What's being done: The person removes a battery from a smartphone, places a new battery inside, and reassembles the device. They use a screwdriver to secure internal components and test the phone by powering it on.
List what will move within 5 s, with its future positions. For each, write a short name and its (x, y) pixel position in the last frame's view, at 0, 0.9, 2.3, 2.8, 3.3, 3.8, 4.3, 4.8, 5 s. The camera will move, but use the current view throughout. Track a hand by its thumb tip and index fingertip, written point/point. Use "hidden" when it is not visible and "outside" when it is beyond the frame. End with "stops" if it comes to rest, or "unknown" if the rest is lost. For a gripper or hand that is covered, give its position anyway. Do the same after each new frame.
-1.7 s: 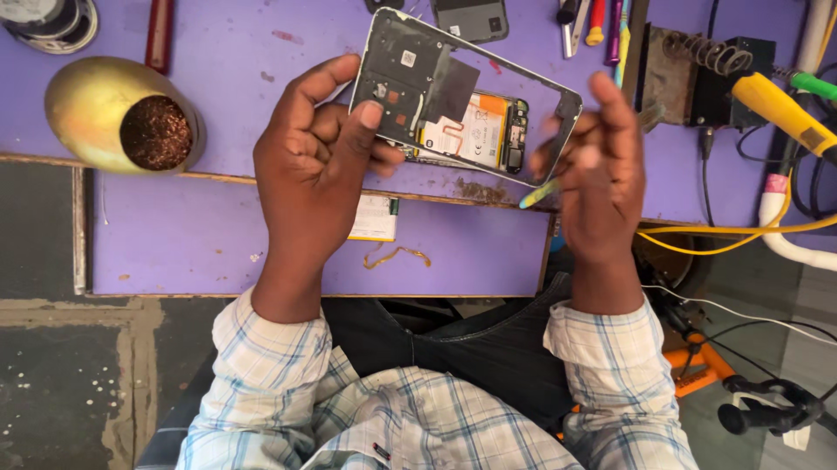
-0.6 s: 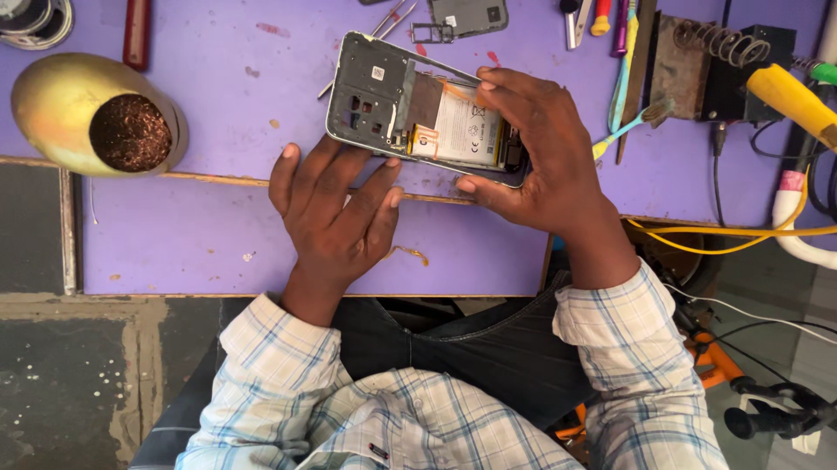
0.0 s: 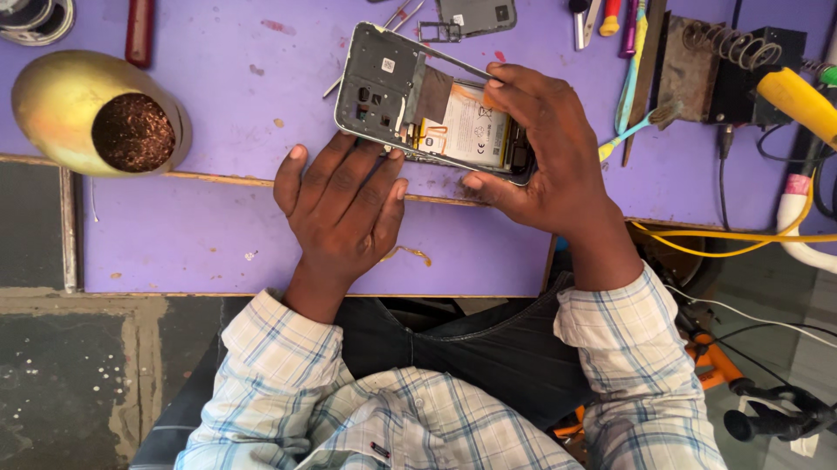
smartphone body with exposed battery: (445, 128) (445, 128) (445, 128) (445, 128) (445, 128) (445, 128) (457, 117) stops
black phone midframe with silver rim: (437, 104) (438, 106) (436, 107) (435, 103) (441, 98) (458, 111) stops
left hand: (399, 177)/(396, 152) (402, 171)/(390, 144) (404, 166)/(399, 144) (408, 167)/(408, 144) (403, 177)/(395, 128) (405, 174)/(337, 103) (397, 163)/(381, 125) (400, 164)/(378, 135) (400, 165)/(377, 127)
right hand: (458, 184)/(493, 85) (458, 183)/(496, 88) (457, 183)/(497, 81) (458, 179)/(499, 77) (460, 177)/(508, 70) (472, 192)/(520, 75) (476, 193)/(516, 72) (510, 192)/(555, 79) (513, 192)/(557, 81)

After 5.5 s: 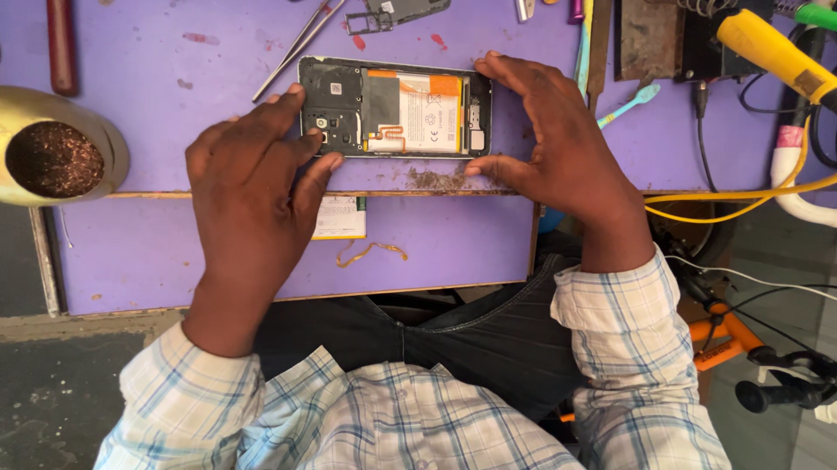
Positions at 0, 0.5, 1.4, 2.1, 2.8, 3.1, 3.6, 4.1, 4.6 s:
smartphone body with exposed battery: (396, 108) (392, 109) (390, 114) (391, 113) (390, 121) (392, 118) (387, 123) (389, 123) (393, 128)
black phone midframe with silver rim: (396, 107) (392, 108) (389, 114) (391, 113) (391, 121) (392, 118) (386, 122) (390, 122) (392, 128)
left hand: (336, 160)/(312, 148) (338, 162)/(307, 105) (323, 161)/(300, 88) (331, 159)/(302, 73) (339, 198)/(297, 70) (335, 194)/(302, 75) (323, 186)/(298, 78) (321, 190)/(292, 70) (312, 198)/(302, 92)
right hand: (471, 177)/(492, 56) (465, 178)/(486, 58) (466, 181)/(486, 65) (461, 179)/(481, 66) (467, 185)/(482, 66) (465, 182)/(480, 64) (467, 182)/(470, 69) (467, 189)/(476, 74) (461, 190)/(469, 71)

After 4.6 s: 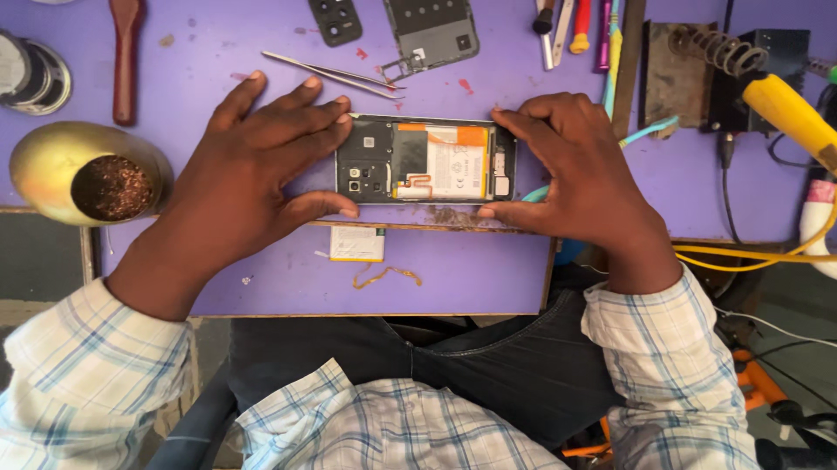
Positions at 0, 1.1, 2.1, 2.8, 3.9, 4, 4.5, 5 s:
smartphone body with exposed battery: (425, 161) (428, 163) (448, 162) (446, 154) (442, 160) (441, 160) (462, 166) (459, 160)
black phone midframe with silver rim: (425, 161) (428, 163) (448, 162) (446, 154) (442, 160) (441, 160) (462, 166) (459, 160)
left hand: (347, 221)/(346, 126) (369, 210)/(375, 115) (390, 181)/(418, 126) (400, 194)/(411, 139) (397, 195)/(451, 124) (399, 191)/(455, 129) (408, 169)/(442, 126) (420, 196)/(439, 131)
right hand: (486, 220)/(499, 112) (499, 232)/(504, 134) (476, 231)/(490, 127) (476, 223)/(481, 137) (474, 218)/(458, 152) (475, 222)/(461, 150) (474, 227)/(503, 117) (480, 216)/(497, 123)

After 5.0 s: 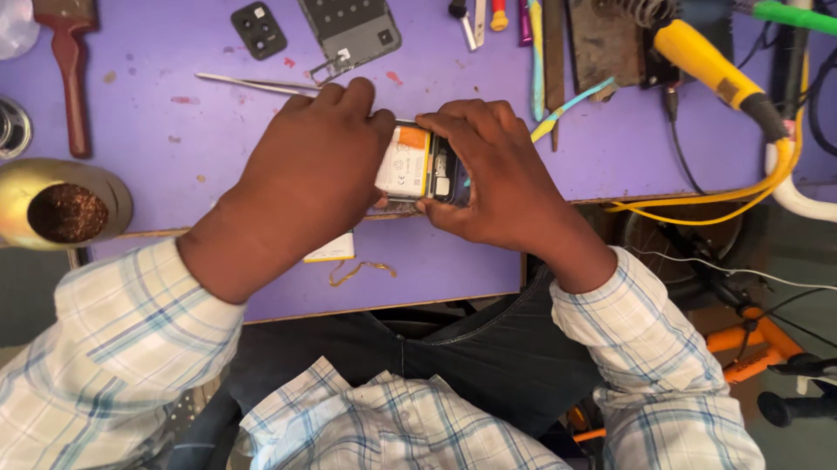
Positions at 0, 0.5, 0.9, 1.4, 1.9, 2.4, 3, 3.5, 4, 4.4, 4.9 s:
smartphone body with exposed battery: (399, 161) (399, 159) (388, 161) (382, 160) (381, 161) (389, 160) (393, 110) (343, 211) (133, 261) (190, 307) (167, 312)
black phone midframe with silver rim: (399, 161) (399, 159) (388, 161) (382, 160) (381, 161) (389, 160) (393, 110) hidden hidden hidden hidden
white battery with yellow edges: (332, 249) (332, 249) (332, 249) (332, 249) (332, 249) (332, 249) (332, 249) (332, 249) (332, 249) (308, 232) (379, 286)
left hand: (371, 201)/(373, 137) (382, 206)/(395, 118) (373, 213)/(387, 122) (352, 210)/(369, 114) (353, 207)/(367, 133) (355, 203)/(356, 118) (364, 176)/(228, 16) (337, 260)/(338, 171) (161, 305)/(120, 237) (198, 340)/(178, 281) (178, 342)/(152, 291)
right hand: (432, 210)/(423, 119) (418, 210)/(428, 117) (415, 213)/(422, 122) (447, 223)/(433, 128) (450, 225)/(450, 130) (451, 212)/(460, 125) (469, 158)/(477, 142) (397, 289)/(400, 303) (357, 306)/(363, 262) (291, 249)/(321, 209) (381, 271)/(399, 240)

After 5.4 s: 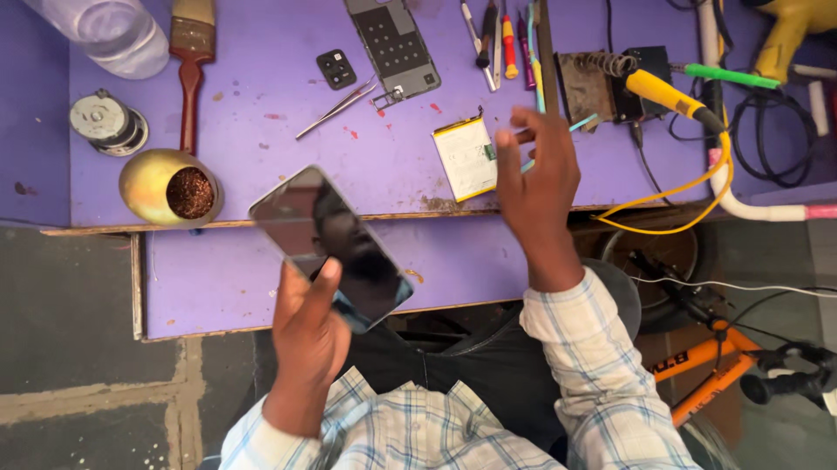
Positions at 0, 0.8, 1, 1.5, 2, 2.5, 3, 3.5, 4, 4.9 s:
smartphone body with exposed battery: (331, 248) (393, 161) (337, 162) (340, 172) (350, 175) (353, 174) (355, 174) (346, 172) (347, 177) (356, 177)
black phone midframe with silver rim: hidden (393, 161) (337, 162) (340, 172) (350, 175) (353, 174) (355, 174) (346, 172) (347, 177) (356, 177)
black and orange screwdriver: (487, 34) (487, 34) (487, 34) (487, 34) (487, 34) (490, 24) (593, 133) (602, 208) (481, 216) (460, 236)
left hand: (334, 268)/(320, 216) (443, 179)/(379, 108) (329, 172)/(350, 108) (281, 180)/(380, 121) (291, 178)/(389, 122) (292, 166)/(394, 115) (295, 166)/(391, 125) (286, 170)/(382, 123) (289, 172)/(384, 126) (301, 169)/(394, 129)
right hand: (498, 130)/(517, 110) (425, 215)/(425, 186) (407, 259)/(408, 216) (479, 164)/(484, 152) (420, 209)/(427, 175) (500, 58)/(463, 42) (601, 123)/(594, 107) (642, 188)/(560, 197) (465, 215)/(478, 196) (444, 225)/(449, 201)

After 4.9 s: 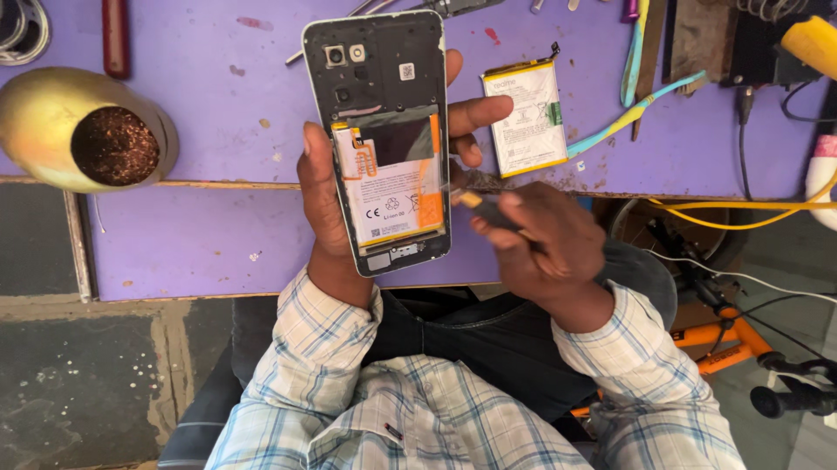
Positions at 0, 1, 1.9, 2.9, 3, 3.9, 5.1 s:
smartphone body with exposed battery: (381, 144) (380, 144) (419, 120) (423, 134) (424, 138) (418, 130) (412, 127)
black phone midframe with silver rim: (381, 144) (380, 144) (419, 120) (423, 134) (424, 138) (418, 130) (412, 127)
black and orange screwdriver: (494, 214) (488, 199) (493, 181) (529, 186) (524, 179) (506, 181) (510, 200)
left hand: (295, 132)/(446, 62) (290, 129)/(444, 61) (389, 117)/(451, 64) (456, 156)/(464, 99) (456, 159)/(462, 99) (449, 141)/(451, 90) (438, 132)/(445, 84)
right hand: (490, 220)/(505, 189) (481, 206)/(497, 183) (485, 182)/(502, 160) (529, 196)/(551, 182) (523, 189)/(544, 175) (507, 193)/(525, 186) (508, 212)/(524, 200)

